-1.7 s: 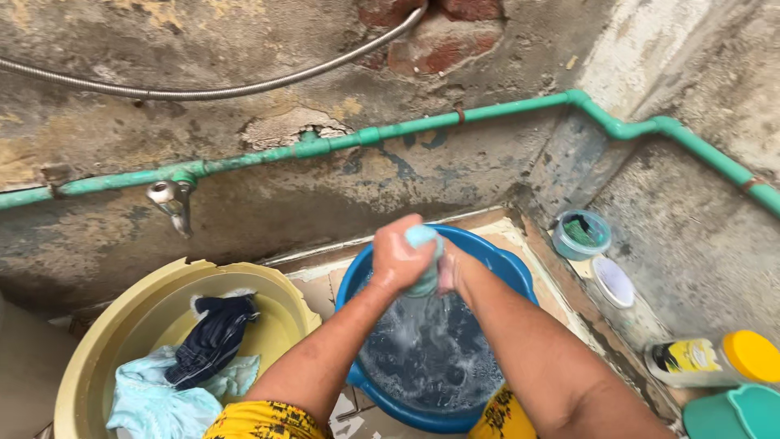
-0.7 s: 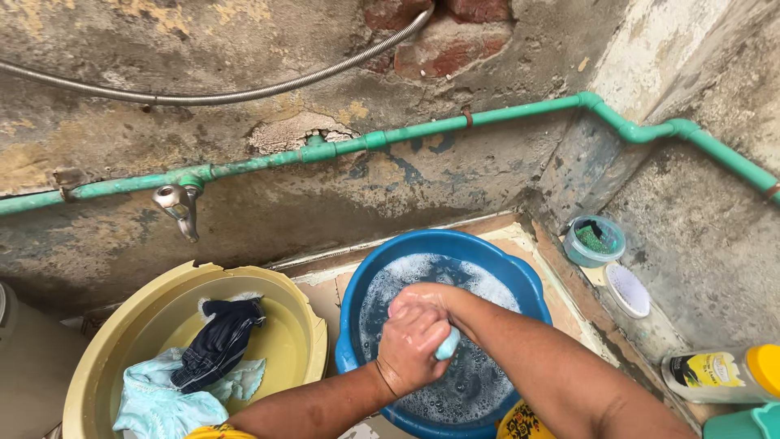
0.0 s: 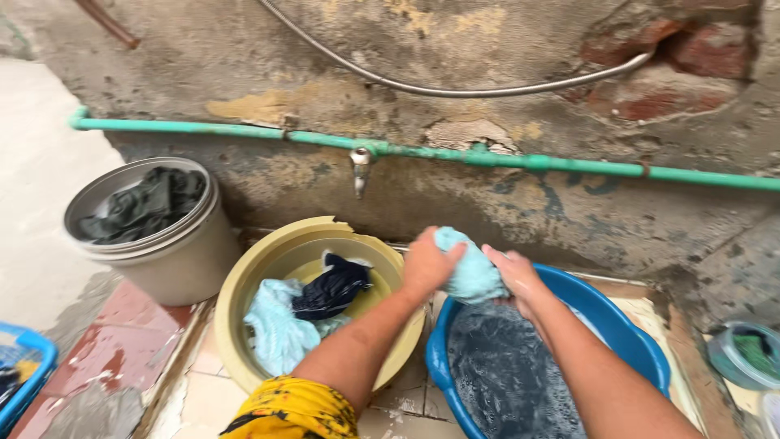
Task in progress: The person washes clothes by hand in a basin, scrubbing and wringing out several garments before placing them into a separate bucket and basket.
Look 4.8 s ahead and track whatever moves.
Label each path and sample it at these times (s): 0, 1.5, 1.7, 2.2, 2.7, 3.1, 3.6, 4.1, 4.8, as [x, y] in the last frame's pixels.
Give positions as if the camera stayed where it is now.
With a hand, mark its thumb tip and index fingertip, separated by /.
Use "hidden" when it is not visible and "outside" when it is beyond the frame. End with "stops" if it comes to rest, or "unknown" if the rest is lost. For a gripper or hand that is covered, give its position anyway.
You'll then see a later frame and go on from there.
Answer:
turquoise garment: [469, 271] [370, 307] [370, 307] [370, 307] [380, 323] [387, 311] stops
pale blue patterned garment: [280, 327] [280, 327] [280, 327] [280, 327] [297, 306] [309, 289] [280, 272] [327, 271] [342, 303]
left hand: [464, 247]/[442, 239] [365, 287]/[364, 277] [335, 309]/[334, 295] [329, 349]/[320, 327] [343, 370]/[340, 366] [330, 249]/[345, 272] [249, 205]/[252, 210] [301, 269]/[317, 263] [345, 355]/[353, 335]
right hand: [484, 250]/[481, 272] [374, 306]/[374, 300] [356, 312]/[355, 313] [349, 339]/[352, 300] [374, 345]/[367, 317] [340, 331]/[342, 299] [374, 204]/[367, 197] [396, 241]/[390, 241] [376, 350]/[375, 338]

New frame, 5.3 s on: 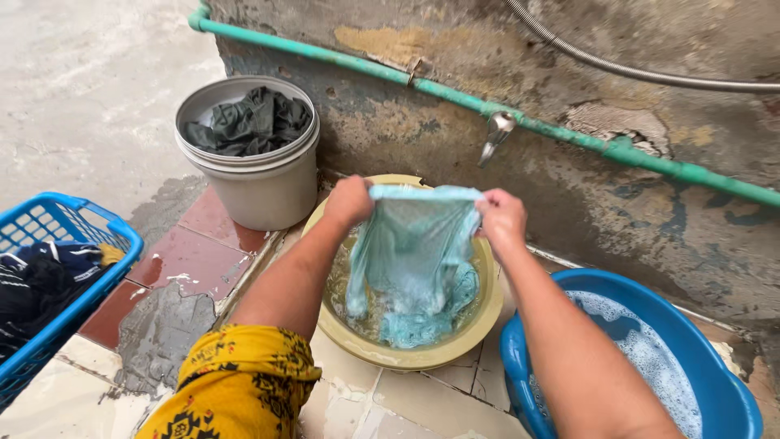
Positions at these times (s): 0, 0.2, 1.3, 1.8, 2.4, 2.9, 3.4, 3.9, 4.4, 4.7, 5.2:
pale blue patterned garment: [412, 244] [424, 197] [384, 269] [395, 261] [401, 226] [396, 224] [409, 223] [419, 225] [382, 212] [388, 235] [429, 170]
left hand: [369, 194]/[370, 192] [380, 115]/[383, 114] [373, 338]/[373, 318] [418, 219]/[416, 222] [366, 234]/[364, 248] [353, 224]/[380, 249] [357, 202]/[405, 206] [430, 187]/[427, 189] [354, 184]/[369, 189] [396, 212]/[405, 217] [435, 155]/[419, 142]
right hand: [478, 203]/[476, 204] [505, 129]/[503, 128] [406, 328]/[397, 304] [386, 299]/[407, 265] [417, 192]/[420, 163] [412, 189]/[392, 176] [430, 232]/[423, 212] [408, 226]/[402, 241] [393, 242]/[401, 195] [389, 254]/[361, 212] [465, 151]/[453, 163]

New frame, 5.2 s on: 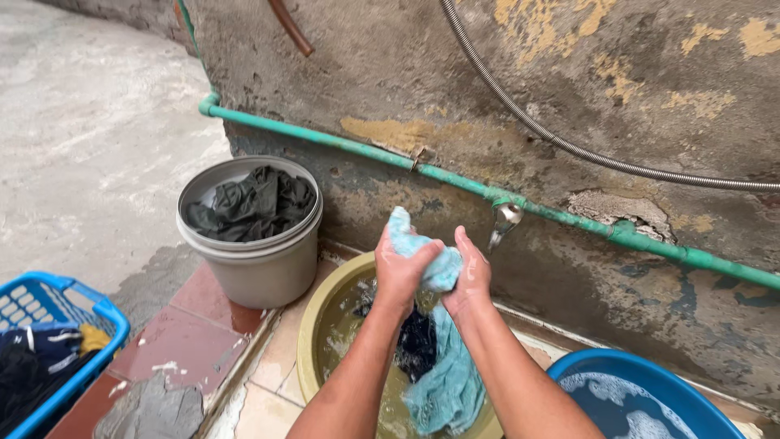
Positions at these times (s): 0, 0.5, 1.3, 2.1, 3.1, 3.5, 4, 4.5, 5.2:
pale blue patterned garment: [427, 254] [444, 361] [393, 277] [414, 304] [408, 293] [346, 247] [330, 241] [289, 282] [247, 403]
left hand: [433, 242]/[415, 228] [472, 397]/[472, 389] [393, 226]/[402, 231] [453, 332]/[450, 334] [356, 255]/[369, 283] [352, 225]/[285, 173] [240, 196]/[212, 193] [191, 218]/[205, 222] [240, 366]/[206, 301]
right hand: [458, 230]/[447, 241] [396, 354]/[399, 359] [408, 323]/[397, 254] [403, 299]/[402, 305] [429, 250]/[431, 247] [371, 161]/[386, 155] [328, 35]/[348, 67] [335, 131]/[323, 107] [230, 316]/[218, 294]

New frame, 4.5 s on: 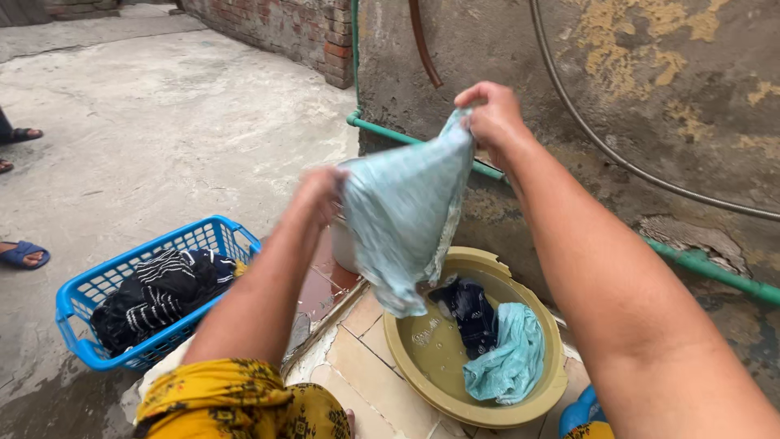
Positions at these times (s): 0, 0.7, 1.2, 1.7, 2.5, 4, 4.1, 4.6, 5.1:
pale blue patterned garment: [405, 213] [363, 284] [320, 268] [288, 270] [165, 248] stops
navy garment with white cuffs: [469, 312] [469, 312] [469, 312] [469, 312] [469, 312] [445, 301] [443, 304] [450, 284] [463, 260]
left hand: [353, 163]/[358, 169] [357, 264]/[347, 218] [319, 219]/[307, 200] [288, 295]/[280, 269] [384, 270]/[383, 270] [417, 363]/[424, 349] [419, 369]/[425, 358] [443, 323]/[437, 308] [459, 244]/[457, 245]
right hand: [460, 120]/[456, 103] [361, 227]/[356, 214] [314, 259]/[328, 221] [276, 269]/[276, 261] [372, 278]/[368, 275] [447, 392]/[455, 375] [443, 399]/[460, 381] [441, 322]/[443, 314] [477, 303]/[473, 289]

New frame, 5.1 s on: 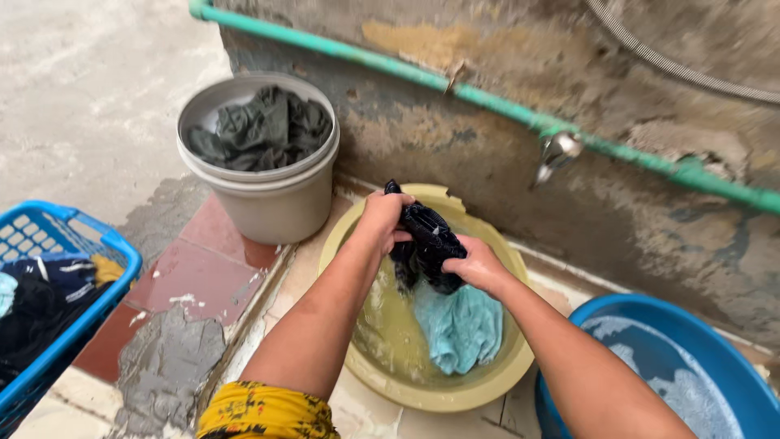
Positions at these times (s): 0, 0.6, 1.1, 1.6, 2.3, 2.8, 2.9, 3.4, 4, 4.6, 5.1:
navy garment with white cuffs: [427, 241] [430, 273] [440, 277] [466, 233] [453, 282] [447, 231] [452, 210] [439, 289] [416, 238] [455, 246] [412, 255]
left hand: [412, 195]/[409, 196] [435, 268]/[420, 217] [476, 223]/[453, 215] [474, 222]/[472, 160] [487, 288]/[483, 268] [459, 233]/[467, 206] [453, 219]/[455, 185] [485, 264]/[498, 257] [452, 247]/[466, 236] [447, 208]/[421, 220] [431, 206]/[437, 229]
right hand: [445, 268]/[438, 249] [458, 239]/[457, 220] [431, 247]/[474, 182] [483, 171]/[499, 145] [488, 237]/[468, 222] [469, 255]/[471, 230] [473, 241]/[479, 208] [487, 202]/[464, 186] [453, 314]/[458, 319] [387, 186]/[381, 202] [441, 229]/[428, 203]

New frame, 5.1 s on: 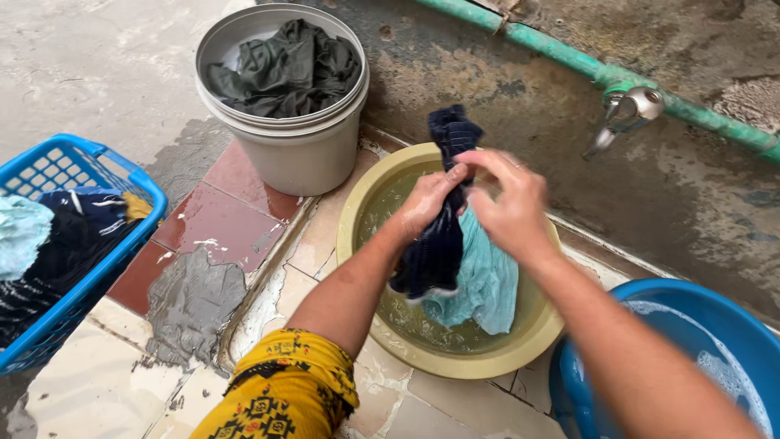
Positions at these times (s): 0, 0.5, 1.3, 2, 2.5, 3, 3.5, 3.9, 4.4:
navy garment with white cuffs: [442, 213] [472, 218] [466, 210] [417, 142] [471, 97] [393, 137] [421, 125] [544, 298] [526, 345]
left hand: [463, 162]/[467, 188] [475, 241]/[480, 211] [495, 208]/[476, 193] [465, 151]/[448, 148] [528, 171]/[513, 155] [430, 115]/[420, 129] [483, 125]/[469, 137] [533, 262]/[531, 243] [514, 312]/[519, 309]
right hand: [474, 188]/[462, 157] [552, 198]/[545, 179] [398, 170]/[404, 184] [487, 218]/[495, 225] [471, 141]/[451, 147] [474, 222]/[476, 180] [510, 144]/[509, 138] [455, 218]/[463, 214] [454, 264]/[450, 266]

